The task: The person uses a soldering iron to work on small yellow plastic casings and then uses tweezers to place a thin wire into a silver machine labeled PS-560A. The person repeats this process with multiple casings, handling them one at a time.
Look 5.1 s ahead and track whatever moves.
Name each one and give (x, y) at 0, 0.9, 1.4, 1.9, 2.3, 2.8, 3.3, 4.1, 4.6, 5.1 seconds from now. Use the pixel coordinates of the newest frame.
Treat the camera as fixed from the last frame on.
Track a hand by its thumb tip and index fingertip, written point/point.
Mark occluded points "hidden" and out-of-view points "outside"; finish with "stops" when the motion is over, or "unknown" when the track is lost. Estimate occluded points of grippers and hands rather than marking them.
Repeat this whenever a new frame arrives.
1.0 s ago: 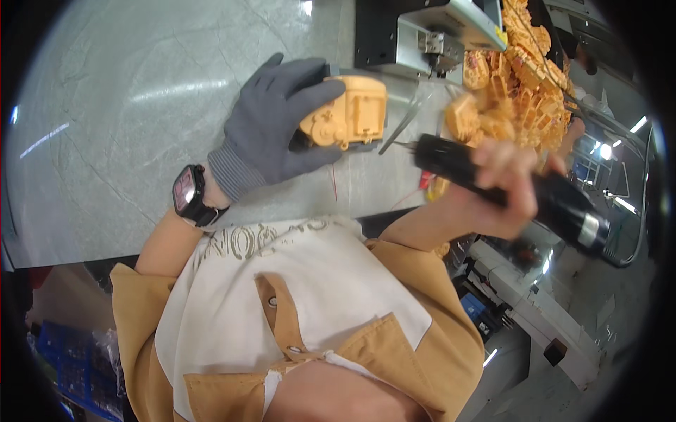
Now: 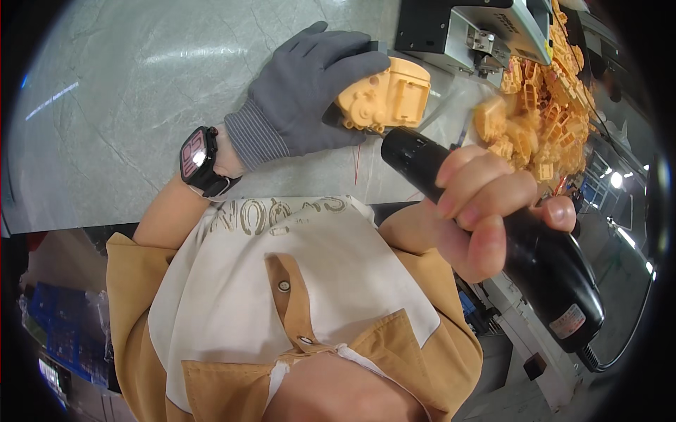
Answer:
black electric screwdriver: (496, 227) (553, 203) (551, 207) (551, 140) (539, 122) (563, 214) (525, 163) (494, 226) (496, 215) (495, 214)
yellow plastic casing: (384, 96) (382, 95) (379, 93) (375, 94) (375, 92) (387, 97) (142, 236) hidden hidden hidden
left hand: (348, 123)/(385, 58) (355, 129)/(382, 61) (356, 127)/(376, 55) (358, 122)/(361, 41) (366, 131)/(371, 51) (394, 91)/(381, 37) (132, 240)/(123, 238) unknown
right hand: (487, 238)/(569, 208) (577, 210)/(616, 194) (561, 195)/(609, 184) (529, 115)/(600, 78) (510, 82)/(570, 65) (581, 217)/(607, 196) (543, 169)/(553, 145) (505, 219)/(516, 203) (511, 216)/(526, 193) (506, 210)/(521, 186)

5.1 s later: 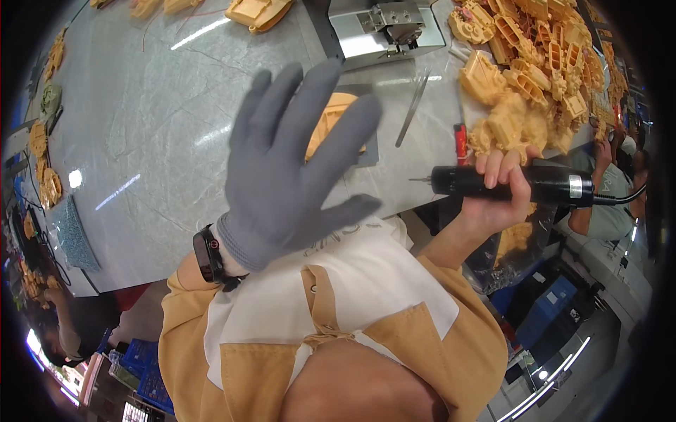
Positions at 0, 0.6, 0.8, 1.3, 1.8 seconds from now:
black electric screwdriver: (511, 184) (528, 27) (524, 30) (466, 182) (452, 174)
left hand: (351, 176)/(361, 97) (347, 161)/(328, 102) stops
right hand: (520, 174)/(532, 138) outside (468, 9)/outside (438, 166)/(508, 101) (412, 164)/(454, 106)

